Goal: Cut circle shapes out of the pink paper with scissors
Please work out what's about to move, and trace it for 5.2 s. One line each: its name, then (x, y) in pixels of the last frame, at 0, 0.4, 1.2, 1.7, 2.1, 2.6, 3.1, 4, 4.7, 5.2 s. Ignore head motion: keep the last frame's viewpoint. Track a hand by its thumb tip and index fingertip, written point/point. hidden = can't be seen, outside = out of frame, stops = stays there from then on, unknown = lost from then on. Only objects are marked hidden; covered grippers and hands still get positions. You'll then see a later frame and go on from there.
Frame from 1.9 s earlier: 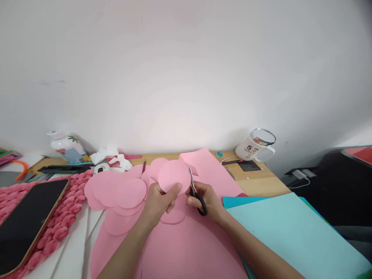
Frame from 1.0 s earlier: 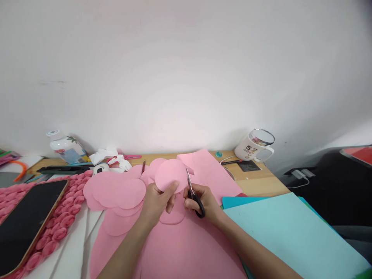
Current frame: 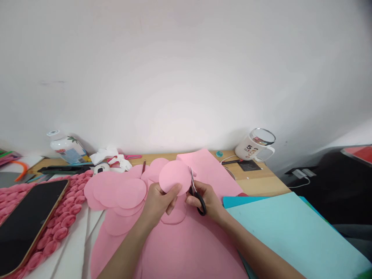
black-handled scissors: (196, 194) (196, 194) (196, 193) (196, 192) (196, 192) (197, 192) (201, 187) (202, 185) (207, 179) (209, 178)
pink paper circle: (175, 177) (175, 176) (174, 174) (176, 176) (175, 175) (175, 175) (174, 173) (110, 180) (111, 197) (111, 197)
pink paper sheet with circular holes: (205, 176) (205, 176) (205, 176) (205, 176) (205, 176) (205, 176) (205, 176) (205, 176) (205, 176) (191, 183)
left hand: (180, 186)/(169, 208) (180, 185)/(169, 208) (178, 185)/(170, 205) (180, 186)/(170, 206) (179, 185)/(168, 204) (179, 183)/(167, 203) (178, 183)/(174, 202) (138, 171)/(140, 171) (169, 176)/(171, 187) (176, 179)/(177, 189)
right hand: (186, 197)/(191, 197) (185, 198)/(189, 198) (185, 199)/(190, 200) (185, 200)/(192, 197) (185, 200)/(190, 196) (186, 197)/(189, 196) (190, 189)/(196, 195) (190, 183)/(196, 189) (199, 174)/(202, 183) (202, 171)/(204, 178)

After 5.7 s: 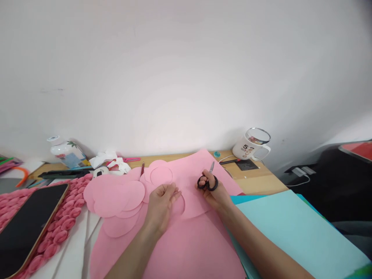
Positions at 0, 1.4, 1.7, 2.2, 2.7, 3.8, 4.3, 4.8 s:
black-handled scissors: (209, 177) (212, 187) (196, 200) (195, 198) (192, 196) stops
pink paper sheet with circular holes: (188, 183) (185, 174) (172, 169) (173, 171) (168, 173) (165, 166) stops
left hand: (178, 184)/(174, 193) (189, 192)/(180, 193) (170, 179)/(161, 169) (179, 186)/(164, 165) (169, 182)/(154, 170) (177, 187)/(160, 202) (178, 187)/(177, 187) (177, 185)/(175, 188)
right hand: (203, 170)/(205, 174) (198, 185)/(201, 186) (184, 201)/(187, 199) (183, 194)/(187, 199) (181, 202)/(181, 194) (179, 207)/(184, 203) (179, 205)/(186, 200) (178, 201)/(185, 203)

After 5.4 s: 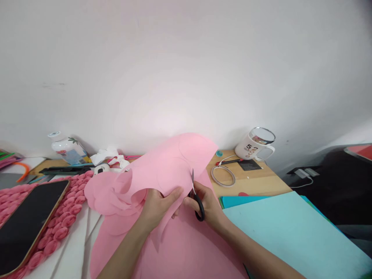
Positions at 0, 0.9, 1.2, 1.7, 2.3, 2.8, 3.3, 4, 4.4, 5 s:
left hand: (182, 190)/(176, 209) (182, 186)/(181, 192) (183, 187)/(180, 193) (182, 188)/(176, 195) (180, 186)/(175, 194) (180, 189)/(163, 201) (180, 190)/(164, 198) (178, 189)/(162, 197) (177, 189)/(164, 194) (177, 187)/(160, 195)

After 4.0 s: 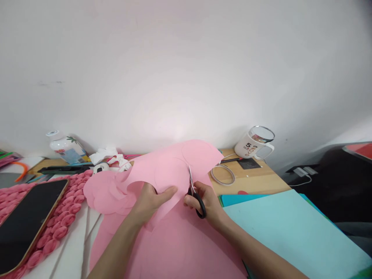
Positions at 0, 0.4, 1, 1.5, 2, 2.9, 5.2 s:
left hand: (177, 188)/(161, 196) (177, 188)/(163, 193) (176, 186)/(159, 194) (176, 188)/(163, 192) (174, 187)/(152, 193) (167, 191)/(148, 193) (169, 174)/(173, 168)
right hand: (183, 199)/(191, 198) (183, 199)/(189, 198) (180, 203)/(186, 191) (180, 201)/(195, 204) (181, 202)/(194, 204) (185, 203)/(188, 205) (184, 196)/(187, 201)

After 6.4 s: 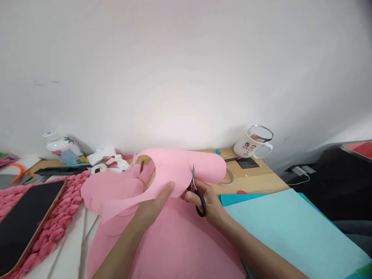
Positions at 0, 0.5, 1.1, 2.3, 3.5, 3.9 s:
left hand: (173, 181)/(171, 170) (173, 180)/(175, 171) (171, 181)/(168, 166) (178, 187)/(178, 191) (176, 187)/(175, 190) (175, 187)/(174, 193)
right hand: (184, 192)/(186, 196) (185, 193)/(190, 200) (184, 193)/(190, 198) (180, 200)/(187, 197) stops

